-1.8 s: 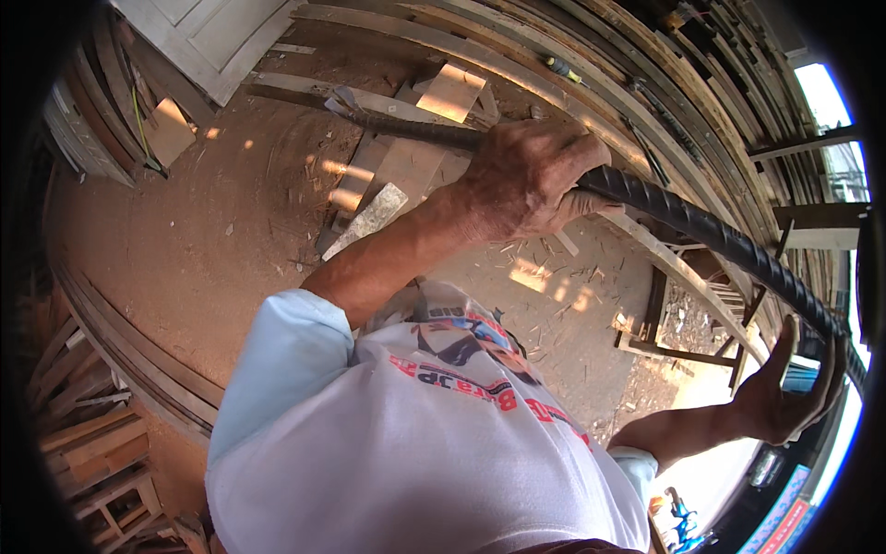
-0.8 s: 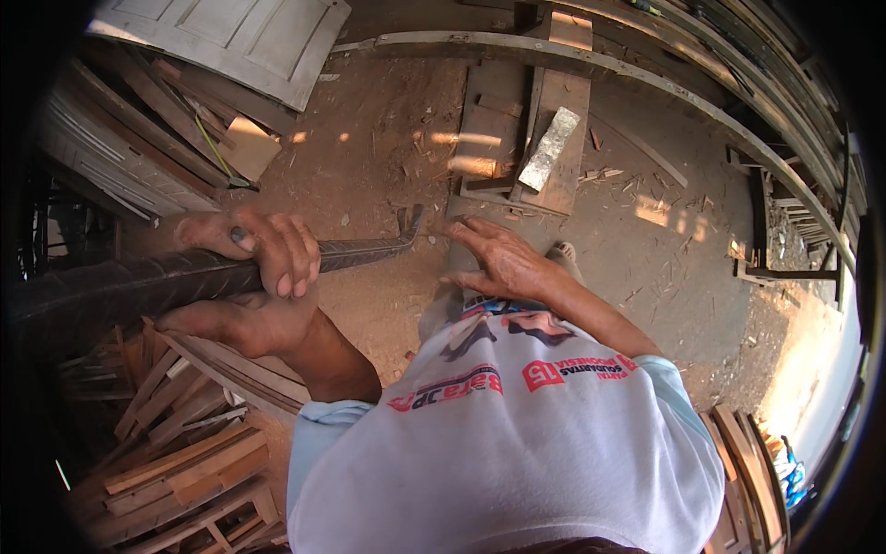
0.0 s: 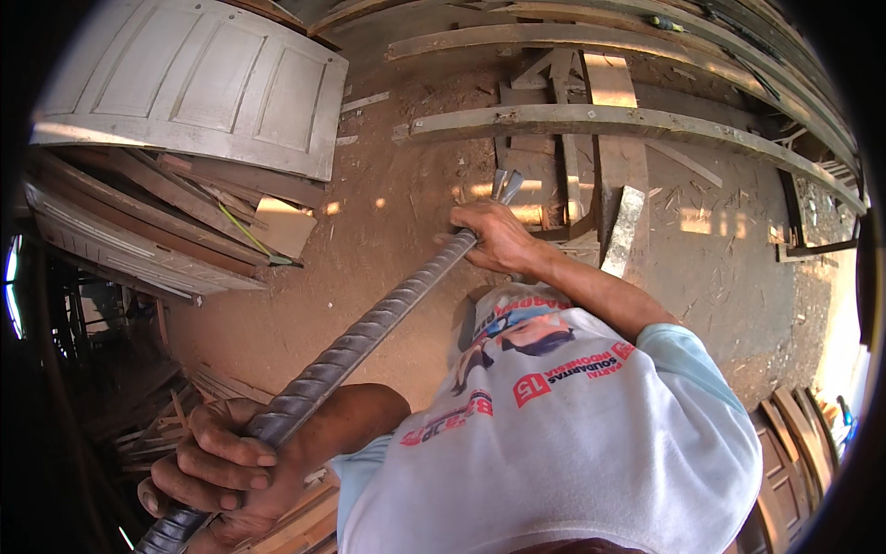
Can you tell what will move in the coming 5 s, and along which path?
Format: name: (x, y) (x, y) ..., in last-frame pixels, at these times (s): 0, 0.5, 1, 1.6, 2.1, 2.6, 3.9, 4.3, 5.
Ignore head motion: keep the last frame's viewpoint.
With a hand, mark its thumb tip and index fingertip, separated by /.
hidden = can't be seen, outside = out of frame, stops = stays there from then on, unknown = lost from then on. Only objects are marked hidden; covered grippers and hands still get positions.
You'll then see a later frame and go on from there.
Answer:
ribbed steel crowbar: (353, 346) (309, 172) (302, 97) (315, 79) (351, 0) (352, 21) outside outside (346, 128)
left hand: outside/(157, 495) (96, 296)/(112, 187) (130, 121)/(175, 61) (135, 110)/(174, 56) outside outside unknown
right hand: (455, 245)/(461, 230) (428, 165)/(432, 156) (437, 135)/(439, 120) (476, 113)/(496, 108) (550, 98)/(569, 113) (553, 99)/(571, 113) (559, 99)/(567, 112) (560, 101)/(569, 113) (565, 103)/(574, 115)

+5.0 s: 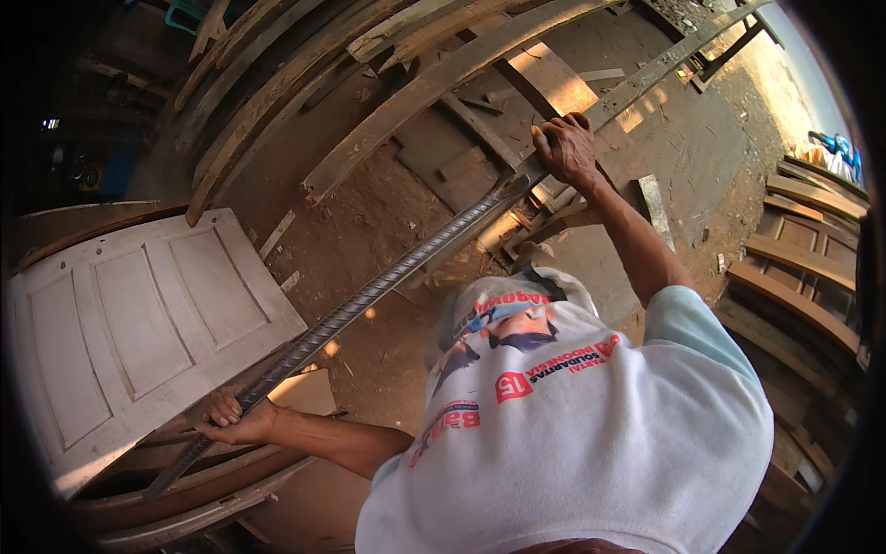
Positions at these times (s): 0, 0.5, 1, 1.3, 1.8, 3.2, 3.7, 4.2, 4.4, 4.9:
ribbed steel crowbar: (346, 313) (365, 338) (390, 313) (416, 307) (397, 325) (408, 168) (402, 149) (352, 57) (358, 70) (358, 70)
left hand: (193, 427)/(218, 426) (228, 445)/(252, 445) (271, 411)/(290, 414) (300, 399)/(319, 404) (280, 422)/(295, 419) (343, 125)/(357, 132) (301, 131)/(321, 129) (444, 265)/(408, 244) (434, 271)/(394, 247) (438, 202)/(407, 168)
right hand: (535, 131)/(543, 136) (543, 133)/(548, 131) (531, 154)/(533, 144) (524, 184)/(519, 175) (509, 174)/(511, 137) (562, 295)/(580, 290) (508, 207)/(529, 199) (456, 64)/(445, 35) (454, 74)/(441, 49) (492, 129)/(493, 103)

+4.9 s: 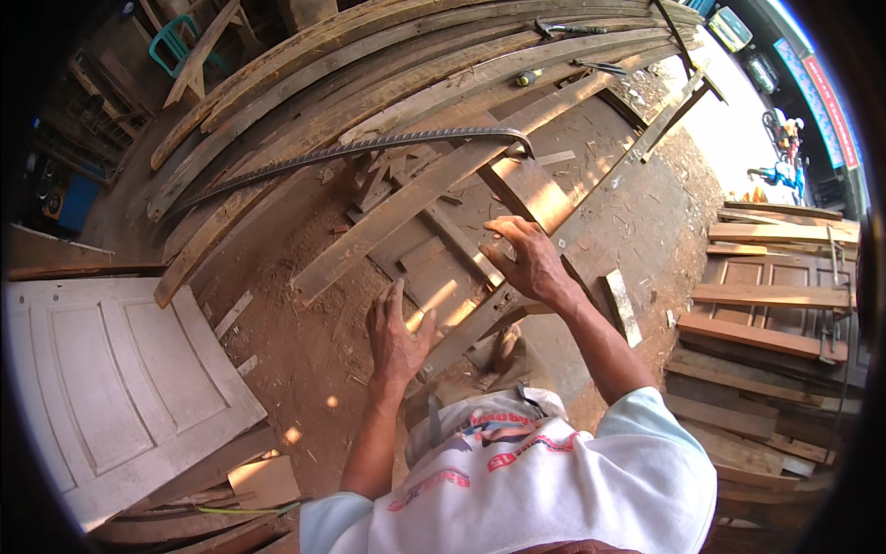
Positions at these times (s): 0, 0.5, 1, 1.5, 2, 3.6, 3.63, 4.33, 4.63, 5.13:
black claw hammer: (568, 29) (568, 29) (568, 29) (568, 29) (568, 29) (674, 117) (685, 133) (616, 315) (610, 289) (560, 346)
left hand: (432, 314)/(401, 279) (461, 193)/(443, 206) (467, 179)/(449, 200) (482, 182)/(461, 203) (491, 184)/(466, 208) (481, 183)/(462, 199) (479, 183)/(460, 197) (551, 348)/(541, 324) (556, 386)/(550, 360) (424, 323)/(418, 327)
right hand: (489, 247)/(491, 221) (609, 273)/(617, 252) (594, 318)/(598, 289) (604, 166)/(609, 147) (539, 41)/(542, 34) (702, 74)/(681, 94) (710, 94)/(688, 114) (697, 291)/(666, 295) (568, 332)/(558, 331) (544, 383)/(551, 382)

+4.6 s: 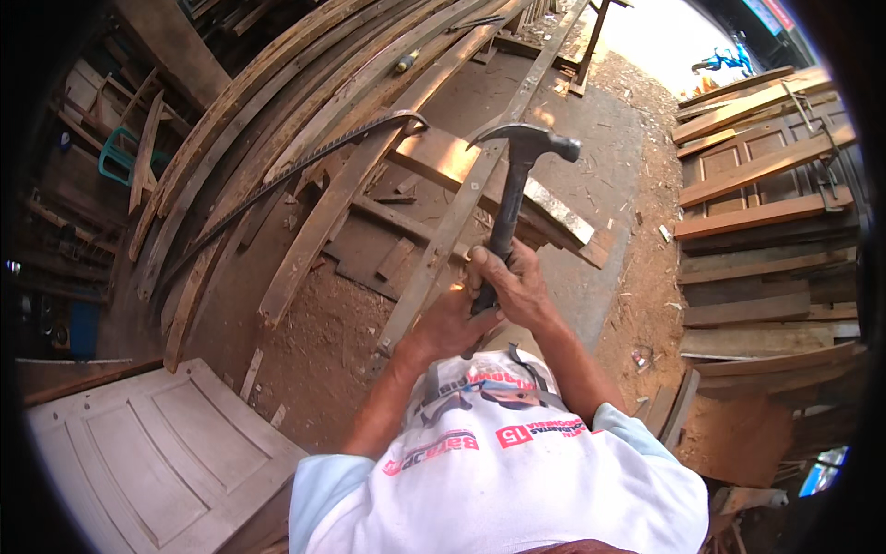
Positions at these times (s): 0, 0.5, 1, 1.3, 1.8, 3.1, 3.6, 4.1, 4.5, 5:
black claw hammer: (511, 201) (519, 282) (447, 330) (447, 321) (461, 307) (548, 230) (615, 214) (621, 230) (604, 258) (587, 258)
short pale wood block: (561, 212) (561, 212) (561, 212) (561, 212) (561, 212) (561, 212) (547, 204) (513, 158) (455, 156) (444, 160)
left hand: (502, 316)/(494, 295) (387, 309)/(394, 318) (372, 327)/(406, 335) (365, 340)/(396, 335) (369, 343)/(393, 348) (369, 379)/(373, 371) (588, 239)/(563, 209) (520, 203)/(507, 162) (451, 178)/(452, 156) (403, 270)/(374, 272)
right hand: (475, 253)/(476, 260) (508, 323)/(519, 321) (455, 367)/(464, 350) (456, 355)/(469, 342) (470, 338)/(476, 323) (540, 261)/(559, 263) (614, 244)/(623, 254) (615, 253)/(622, 266) (598, 282)/(607, 293) (592, 281)/(602, 285)

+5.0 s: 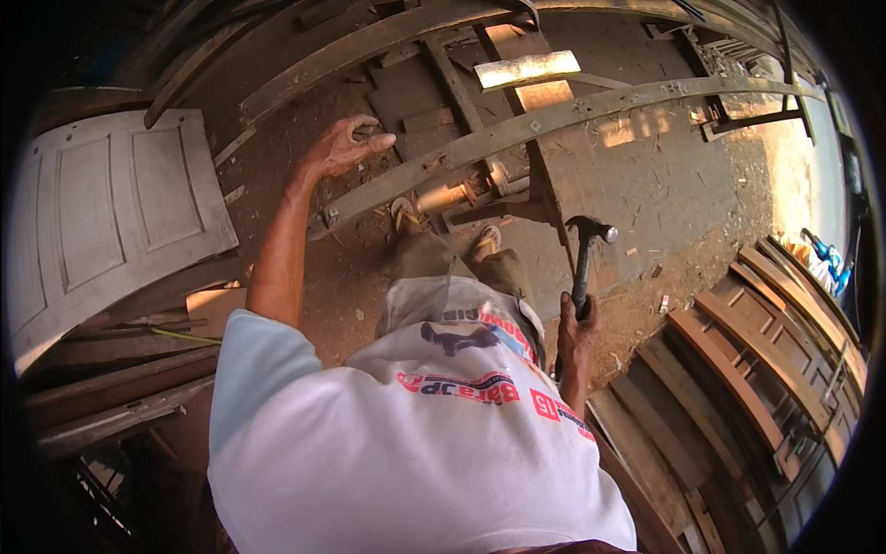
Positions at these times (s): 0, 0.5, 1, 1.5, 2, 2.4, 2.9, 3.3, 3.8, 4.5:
black claw hammer: (581, 270) (545, 246) (413, 245) (426, 241) (423, 242) (352, 301) (397, 228) (435, 232) (421, 234) (424, 246)
left hand: (395, 145)/(375, 126) (358, 238)/(352, 210) (385, 254)/(377, 227) (383, 256)/(381, 216) (385, 251)/(384, 221) (387, 249)/(383, 221) (390, 247)/(389, 216) (391, 244)/(393, 218) (391, 250)/(392, 220) (393, 255)/(394, 216)
right hand: (566, 297)/(572, 307) (524, 266)/(534, 276) (416, 280)/(441, 274) (432, 273)/(453, 266) (427, 268)/(442, 260) (347, 301)/(357, 280) (404, 271)/(427, 264) (447, 265)/(464, 255) (437, 264)/(446, 253) (437, 278)/(456, 270)

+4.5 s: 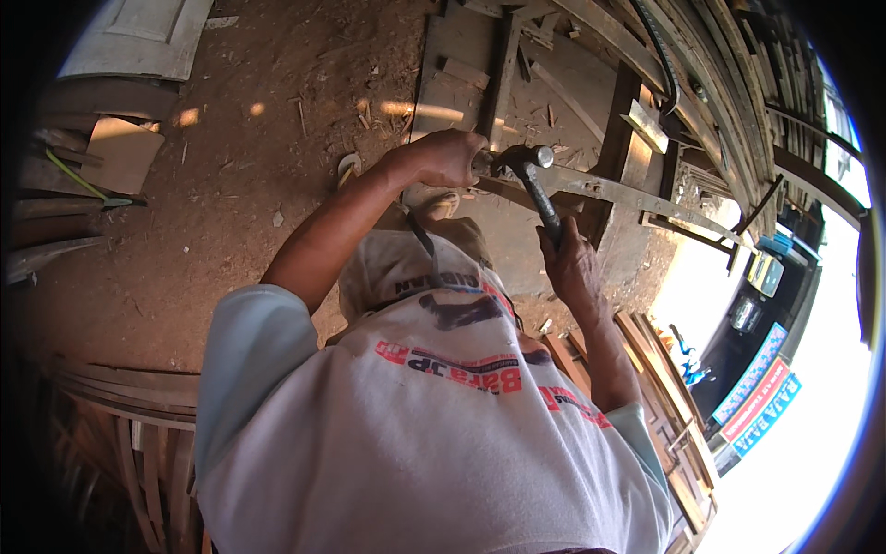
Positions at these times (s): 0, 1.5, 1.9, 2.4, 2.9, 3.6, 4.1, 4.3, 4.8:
black claw hammer: (540, 198) (544, 194) (561, 166) (552, 202) (612, 178) (554, 175) (571, 178) (587, 208) (610, 212)
left hand: (470, 181)/(487, 147) (474, 192)/(486, 160) (471, 179)/(479, 167) (466, 186)/(480, 169) (471, 185)/(488, 164) (471, 189)/(483, 178) (474, 204)/(493, 168) (475, 207)/(492, 170) (473, 205)/(484, 178)
right hand: (540, 232)/(558, 234) (562, 231)/(575, 220) (597, 195)/(598, 178) (561, 231)/(571, 222) (571, 208)/(589, 199) (589, 202)/(578, 175) (567, 223)/(567, 198) (613, 232)/(595, 197) (596, 205)/(612, 199)

